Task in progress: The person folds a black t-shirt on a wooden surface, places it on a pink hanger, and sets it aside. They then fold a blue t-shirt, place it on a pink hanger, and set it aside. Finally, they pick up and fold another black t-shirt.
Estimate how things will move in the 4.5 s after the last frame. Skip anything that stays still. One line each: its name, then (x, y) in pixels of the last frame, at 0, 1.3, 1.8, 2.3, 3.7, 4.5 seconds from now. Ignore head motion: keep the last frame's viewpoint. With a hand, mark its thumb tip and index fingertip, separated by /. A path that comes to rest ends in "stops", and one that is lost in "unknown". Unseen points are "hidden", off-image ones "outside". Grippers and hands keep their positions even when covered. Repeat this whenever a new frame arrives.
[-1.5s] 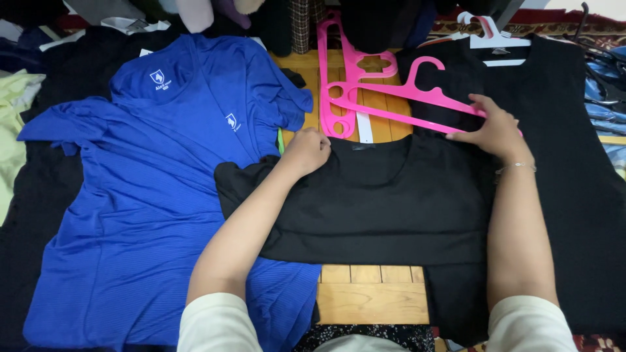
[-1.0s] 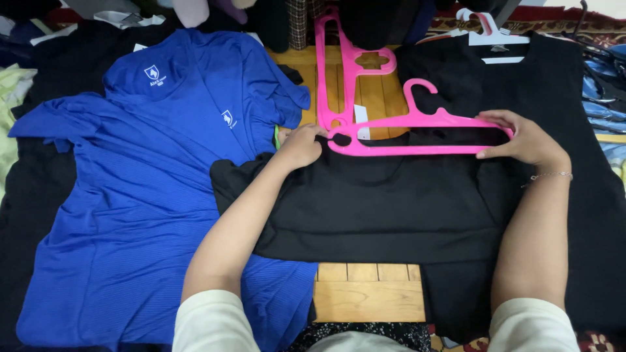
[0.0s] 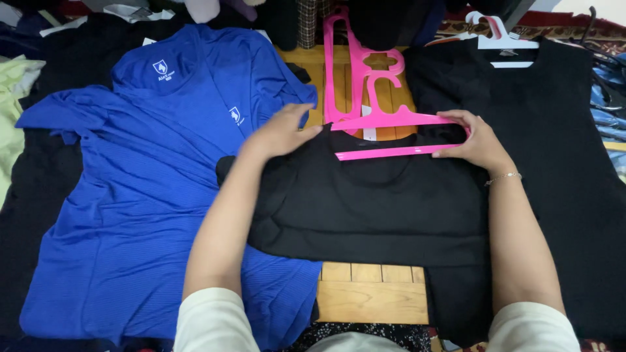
pink plastic hanger: (383, 127) (386, 126) (378, 128) (359, 133) (341, 117) (343, 121)
left hand: (319, 128)/(312, 106) (322, 121)/(317, 131) (335, 116)/(335, 119) (336, 116)/(337, 118) (325, 126)/(320, 116) (323, 134)/(321, 121)
right hand: (433, 157)/(441, 115) (437, 155)/(440, 117) (431, 156)/(432, 115) (402, 168)/(405, 124) (419, 156)/(404, 146) (459, 145)/(456, 135)

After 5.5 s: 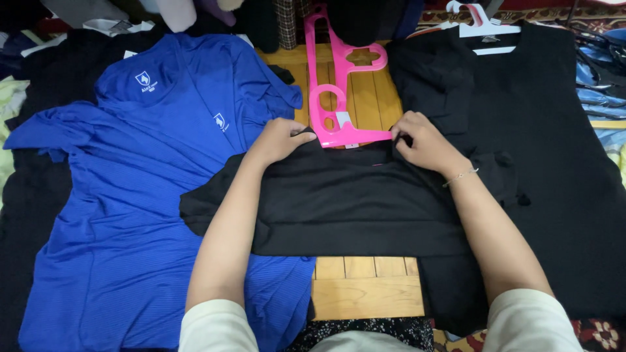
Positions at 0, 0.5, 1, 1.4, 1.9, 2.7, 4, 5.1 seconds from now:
pink plastic hanger: (335, 137) (343, 137) (361, 126) (361, 126) (368, 98) (436, 69) (534, 23) (487, 21)
black t-shirt: (357, 202) (356, 202) (355, 204) (359, 203) (392, 181) (446, 146) (514, 129) (501, 107)
left hand: (311, 138)/(309, 135) (317, 138)/(315, 135) (327, 170)/(321, 118) (321, 171)/(321, 119) (327, 145)/(325, 95) (401, 113)/(389, 70) (488, 72)/(476, 22) (461, 57)/(463, 30)
right hand: (398, 142)/(394, 139) (387, 145)/(386, 129) (403, 130)/(403, 117) (425, 115)/(432, 100) (518, 122)/(532, 155) (521, 171)/(522, 140) (601, 139)/(589, 125) (559, 137)/(585, 130)

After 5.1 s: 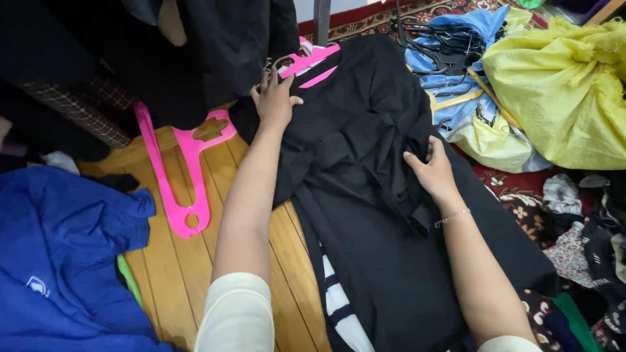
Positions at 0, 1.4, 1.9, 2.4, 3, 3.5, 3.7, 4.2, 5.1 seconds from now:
pink plastic hanger: (308, 63) (305, 66) (305, 66) (305, 66) (305, 66) (305, 66) (305, 66) (315, 52) (311, 59)
left hand: (301, 99)/(293, 75) (306, 160)/(287, 153) (279, 129)/(271, 151) (281, 141)/(295, 149) (266, 116)/(254, 97) (289, 105)/(268, 86) (287, 111)/(264, 89) (291, 97)/(271, 64) (288, 114)/(271, 79)
right hand: (404, 154)/(422, 138) (403, 155)/(414, 165) (456, 153)/(449, 141) (491, 134)/(483, 131) (434, 130)/(452, 135) (428, 134)/(440, 133) (432, 135)/(441, 133) stops

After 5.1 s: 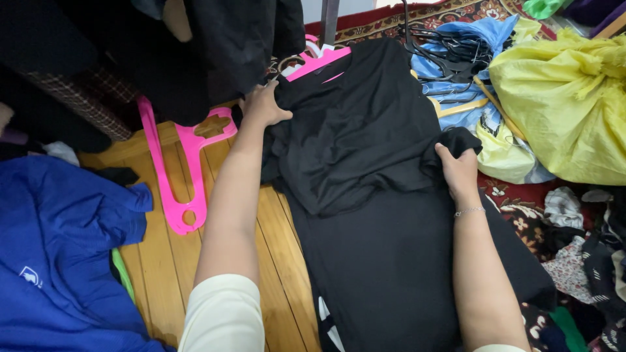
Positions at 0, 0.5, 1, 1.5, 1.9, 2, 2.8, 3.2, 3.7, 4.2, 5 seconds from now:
black t-shirt: (354, 139) (352, 136) (349, 129) (360, 136) (375, 181) (385, 194) (386, 212) (384, 212) (376, 212) (386, 200) (389, 197)
left hand: (292, 118)/(276, 82) (284, 103)/(270, 81) (353, 189)/(340, 190) (345, 193)/(348, 189) (381, 282)/(390, 275) (386, 314)/(396, 304) outside/(364, 350) outside (279, 174)/(288, 166) (234, 151)/(234, 140) (212, 104)/(210, 97)
right hand: (438, 147)/(447, 145) (438, 147)/(445, 144) (441, 141)/(449, 141) (481, 142)/(482, 152) (526, 168)/(527, 169) (553, 183)/(547, 182) (548, 213)/(550, 213) (510, 221)/(514, 215) (334, 194)/(341, 166) (307, 181)/(310, 156) (308, 182)/(311, 158)

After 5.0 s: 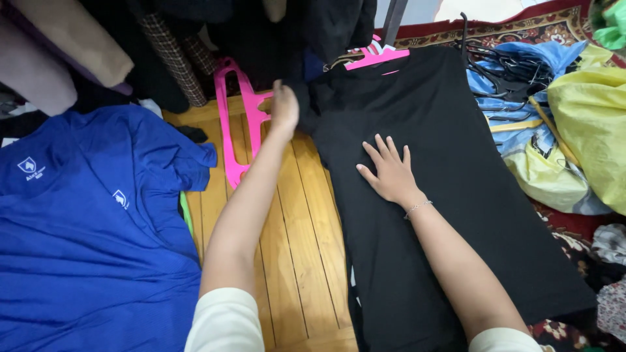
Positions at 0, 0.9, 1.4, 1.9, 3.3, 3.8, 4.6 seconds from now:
black t-shirt: (430, 196) (432, 193) (432, 195) (432, 195) (435, 192) (434, 190) (383, 143)
left hand: (283, 86)/(280, 81) (355, 130)/(360, 118) (336, 100)/(343, 90) (327, 95)/(325, 76) (327, 94)/(313, 81) (329, 138)/(324, 112) (194, 176)/(200, 167)
right hand: (358, 165)/(364, 145) (379, 153)/(387, 141) (365, 162)/(365, 140) (359, 174)/(352, 153) (355, 171)/(345, 154) (352, 176)/(349, 159) (294, 164)/(296, 153)

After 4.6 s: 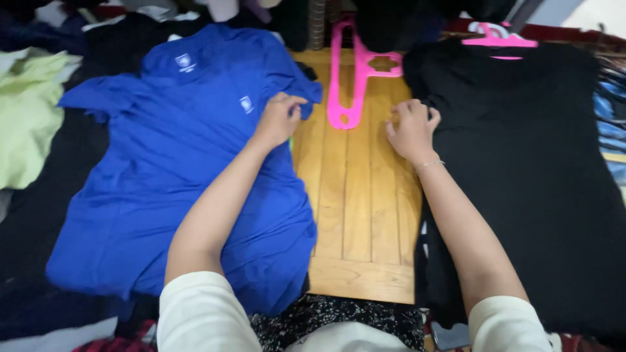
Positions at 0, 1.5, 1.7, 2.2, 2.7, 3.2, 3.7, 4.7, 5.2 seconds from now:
blue t-shirt: (191, 171) (239, 183) (238, 181) (236, 187) (228, 196) (225, 206) (237, 203) (326, 194) (334, 168)
left hand: (299, 110)/(307, 103) (152, 81)/(139, 68) (160, 87)/(147, 74) (138, 92)/(124, 79) (150, 101)/(148, 91) (182, 120)/(177, 119) (249, 119)/(247, 109) (307, 113)/(307, 107) (293, 52)/(298, 41)
right hand: (390, 125)/(397, 114) (220, 69)/(227, 47) (224, 64)/(232, 42) (242, 72)/(226, 36) (243, 105)/(232, 88) (265, 148)/(264, 134) (334, 153)/(331, 140) (450, 118)/(446, 121) (487, 36)/(490, 27)

